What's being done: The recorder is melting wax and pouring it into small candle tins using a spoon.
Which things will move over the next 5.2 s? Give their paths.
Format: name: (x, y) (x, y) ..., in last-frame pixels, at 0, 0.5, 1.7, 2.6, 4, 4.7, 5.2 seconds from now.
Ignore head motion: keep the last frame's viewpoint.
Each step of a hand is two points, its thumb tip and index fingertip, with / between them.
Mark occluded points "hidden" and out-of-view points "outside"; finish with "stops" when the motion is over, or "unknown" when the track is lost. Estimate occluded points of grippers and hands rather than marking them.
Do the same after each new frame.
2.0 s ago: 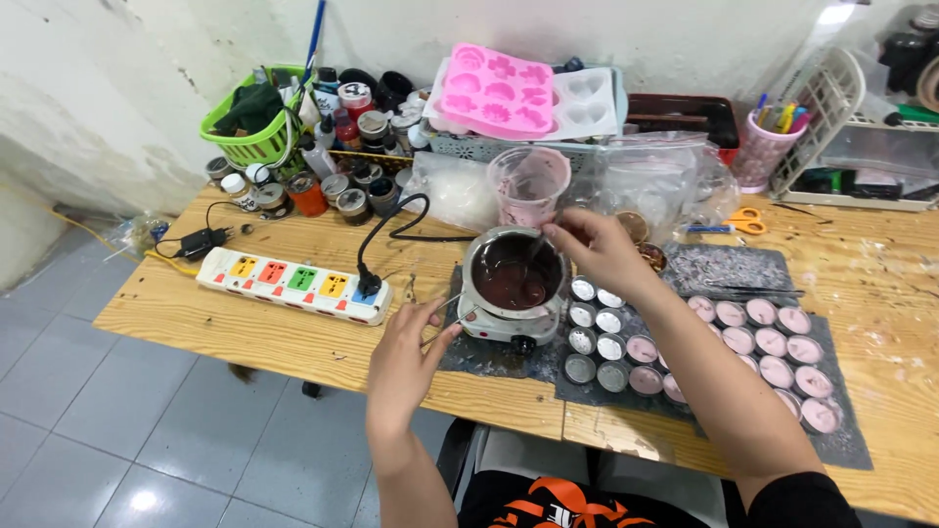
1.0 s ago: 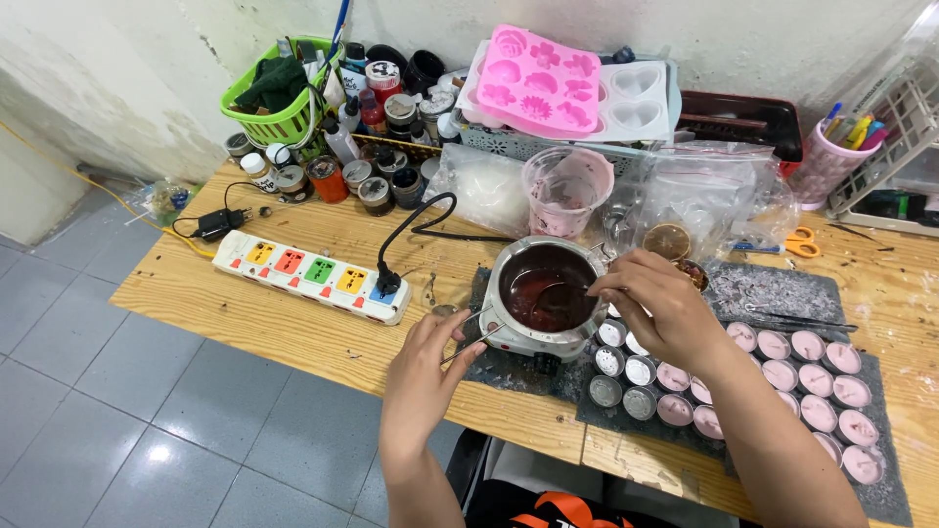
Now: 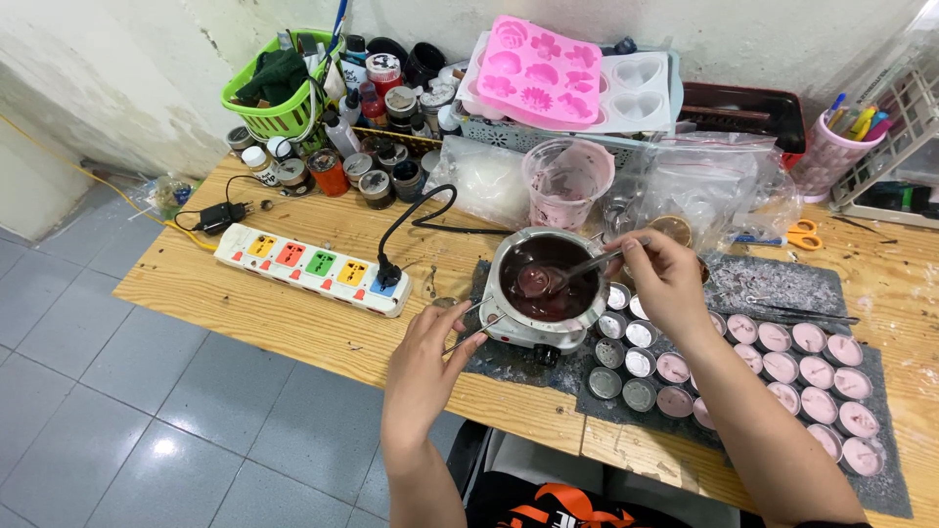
metal spoon: (572, 271) (600, 268) stops
metal tweezers: (805, 312) (805, 312) (805, 312) (813, 290) (541, 248) (538, 253) (574, 244)
small aluminium candle tin: (536, 280) (535, 282) (535, 282) (535, 282) (535, 282) (532, 280) (558, 273)
right hand: (625, 245)/(608, 250) (636, 247)/(637, 241) (829, 325)/(822, 312) (835, 289)/(839, 268) (536, 258)/(550, 244) (535, 264)/(532, 248) (569, 247)/(568, 228)

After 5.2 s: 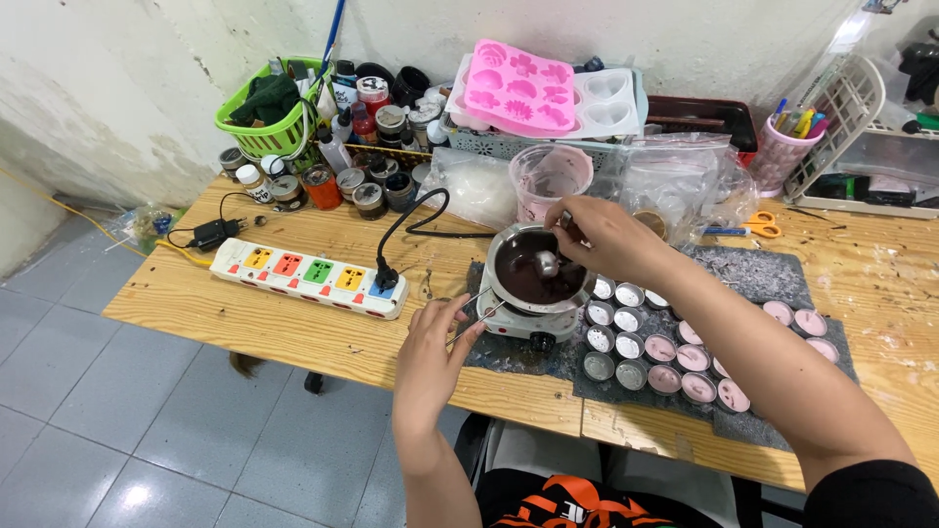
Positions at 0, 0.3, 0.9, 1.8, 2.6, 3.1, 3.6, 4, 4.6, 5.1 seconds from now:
metal tweezers: (560, 235) (566, 234) (546, 239) (593, 308) (611, 315) (621, 310) (642, 306) (732, 267) (714, 296) (731, 307)
small aluminium candle tin: (547, 264) (534, 290) (534, 292) (559, 290) (570, 294) (580, 289) (596, 277) (674, 288) (662, 293) (662, 293)
right hand: (557, 237)/(555, 220) (561, 239)/(557, 225) (542, 244)/(541, 227) (610, 334)/(592, 316) (621, 341)/(616, 331) (620, 329)/(630, 321) (656, 310)/(669, 310) (726, 263)/(727, 246) (709, 292)/(709, 282) (728, 311)/(736, 302)

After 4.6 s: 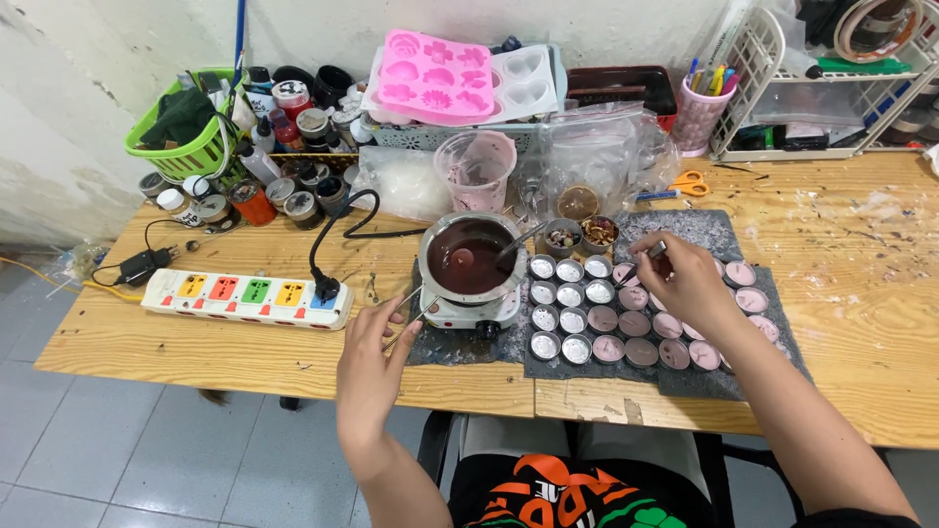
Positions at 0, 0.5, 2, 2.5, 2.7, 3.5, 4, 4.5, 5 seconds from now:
metal spoon: (518, 245) (518, 245) (496, 244) (507, 248) (503, 242) (486, 251) (489, 252) (489, 250) (484, 260)
metal tweezers: (640, 264) (655, 273) (587, 332) stops
right hand: (639, 260)/(639, 250) (659, 276)/(665, 267) (508, 235)/(501, 229) (520, 234)/(518, 235) (519, 223)/(515, 230) (508, 249)/(502, 241) (508, 247)/(500, 243) (508, 248)/(499, 245) (503, 260)/(494, 252)

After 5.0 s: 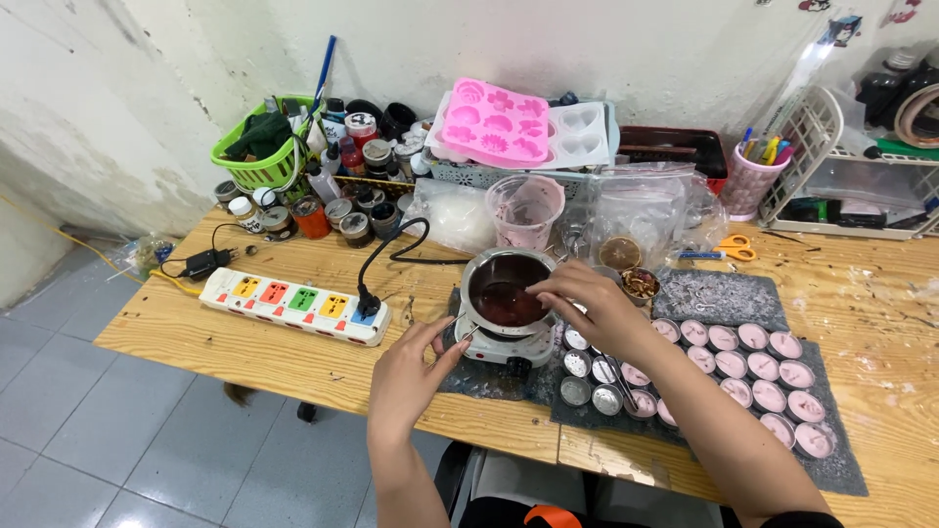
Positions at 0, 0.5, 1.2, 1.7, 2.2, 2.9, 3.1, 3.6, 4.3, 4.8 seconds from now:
metal spoon: (525, 296) (523, 291) (530, 296) (540, 279) (544, 290) (534, 277) (532, 287) (537, 275) (533, 280) (530, 281)
right hand: (544, 298)/(536, 290) (547, 298)/(538, 289) (557, 295)/(552, 291) (560, 282)/(557, 276) (584, 258)/(566, 270) (558, 286)/(553, 279) stops

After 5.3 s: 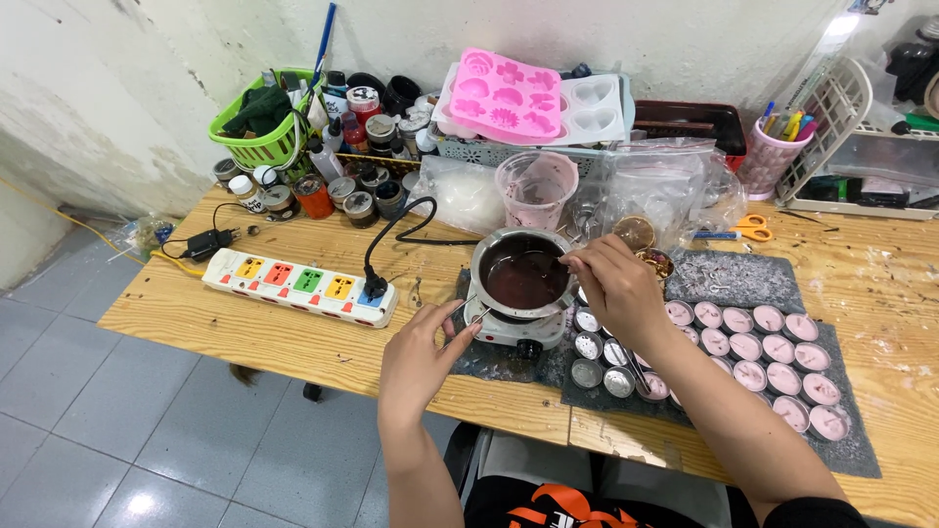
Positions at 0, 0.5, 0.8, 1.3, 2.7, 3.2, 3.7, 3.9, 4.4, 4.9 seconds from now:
right hand: (572, 261)/(570, 258) (579, 258)/(581, 254) (578, 258)/(577, 264) (599, 238)/(584, 242) (583, 252)/(570, 262) (603, 232)/(584, 245) (596, 241)/(587, 243) (580, 256)/(573, 257) (593, 243)/(573, 251) (573, 258)/(566, 261)

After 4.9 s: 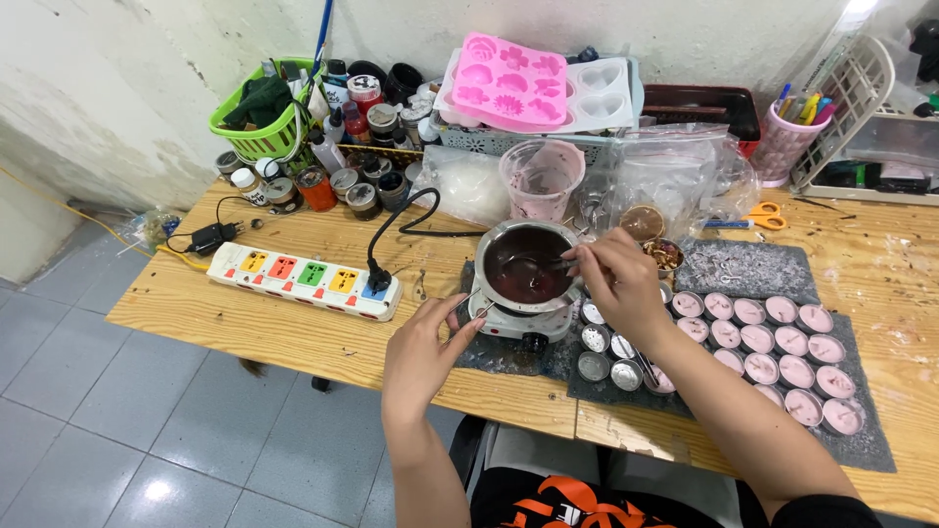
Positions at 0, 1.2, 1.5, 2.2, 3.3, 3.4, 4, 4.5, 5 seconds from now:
metal spoon: (555, 267) (556, 273) (556, 270) (571, 243) (550, 284) (549, 282) (558, 273) (548, 276) (543, 269)
right hand: (578, 251)/(570, 254) (596, 240)/(582, 250) (612, 226)/(592, 243) (631, 219)/(615, 226) (612, 262)/(594, 270) (614, 259)/(594, 266) (603, 261)/(598, 264) (612, 259)/(594, 266) (606, 268)/(591, 268)

